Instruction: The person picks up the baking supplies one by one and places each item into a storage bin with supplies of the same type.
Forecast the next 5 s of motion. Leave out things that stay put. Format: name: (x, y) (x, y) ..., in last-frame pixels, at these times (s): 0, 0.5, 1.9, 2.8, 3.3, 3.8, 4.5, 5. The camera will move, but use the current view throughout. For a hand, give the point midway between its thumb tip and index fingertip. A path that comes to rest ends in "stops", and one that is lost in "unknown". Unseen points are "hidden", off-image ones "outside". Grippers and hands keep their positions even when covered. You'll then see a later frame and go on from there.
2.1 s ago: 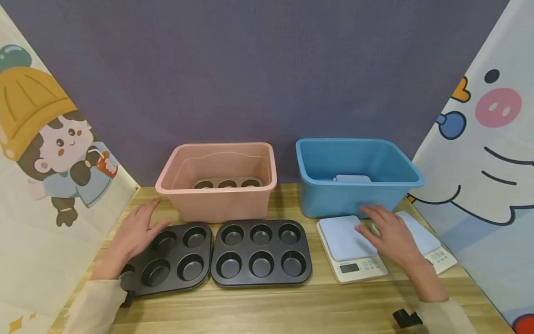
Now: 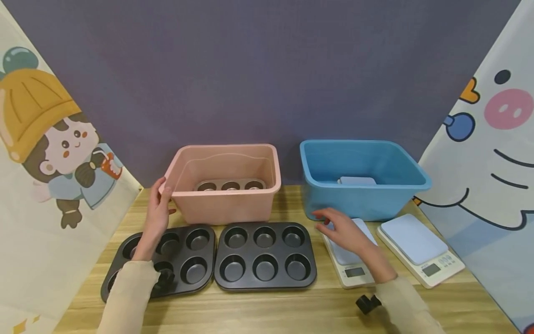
black six-cup muffin pan: (265, 254) (265, 254) (266, 253) (279, 243) (279, 226) (272, 206) (260, 186) (250, 176)
right hand: (316, 222) (304, 221) (294, 223) (306, 208) (312, 190) (307, 170) (295, 150) (286, 139)

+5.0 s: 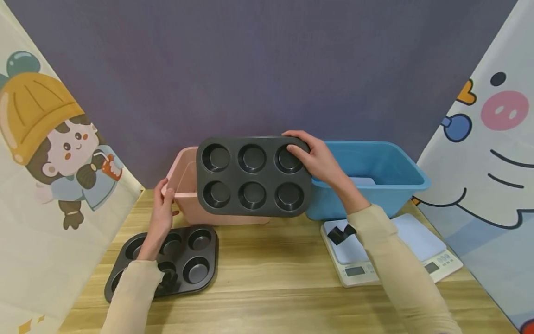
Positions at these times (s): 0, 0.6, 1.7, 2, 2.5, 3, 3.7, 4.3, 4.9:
black six-cup muffin pan: (254, 176) (243, 162) (217, 179) (218, 181) (224, 183) (228, 186) (230, 193) stops
right hand: (288, 140) (278, 128) (234, 146) (233, 151) (245, 157) (249, 165) (253, 169) (253, 178) (246, 194)

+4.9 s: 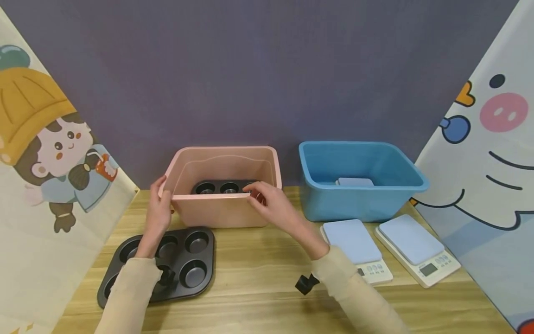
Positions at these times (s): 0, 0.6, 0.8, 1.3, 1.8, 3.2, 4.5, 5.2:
black six-cup muffin pan: (161, 265) (161, 265) (161, 265) (161, 265) (161, 265) (192, 261) (228, 249) (244, 226)
right hand: (246, 195) (240, 215) (236, 222) (229, 239) (221, 249) (231, 232) (260, 212) (286, 189)

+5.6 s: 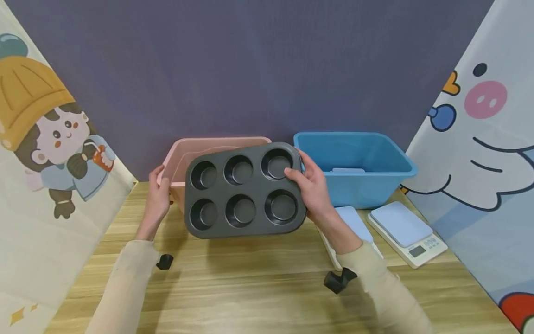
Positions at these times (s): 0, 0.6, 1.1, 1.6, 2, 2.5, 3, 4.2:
black six-cup muffin pan: (243, 190) (235, 162) (232, 141) (224, 136) (218, 140) (215, 151) (218, 164) (228, 183)
right hand: (290, 157) (285, 126) (281, 109) (269, 104) (256, 108) (244, 119) (240, 133) (252, 148)

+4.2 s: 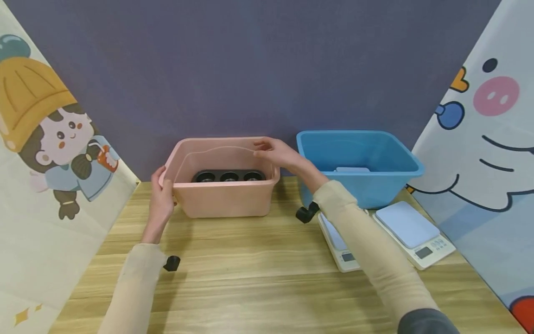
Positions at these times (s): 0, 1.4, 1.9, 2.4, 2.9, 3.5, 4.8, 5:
left hand: (164, 171) (164, 173) (164, 172) (164, 172) (163, 173) (163, 173) (167, 176) (176, 178)
right hand: (254, 148) (312, 141) (334, 140) (367, 137) (396, 141) (417, 149) (416, 160) (416, 161)

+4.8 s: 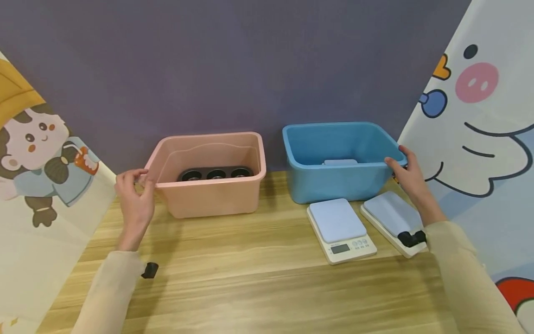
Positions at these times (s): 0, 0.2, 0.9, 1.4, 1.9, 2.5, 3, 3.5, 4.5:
left hand: (147, 176) (156, 178) (237, 195) (265, 199) (286, 200) (313, 206) (322, 204) (324, 215) (327, 199)

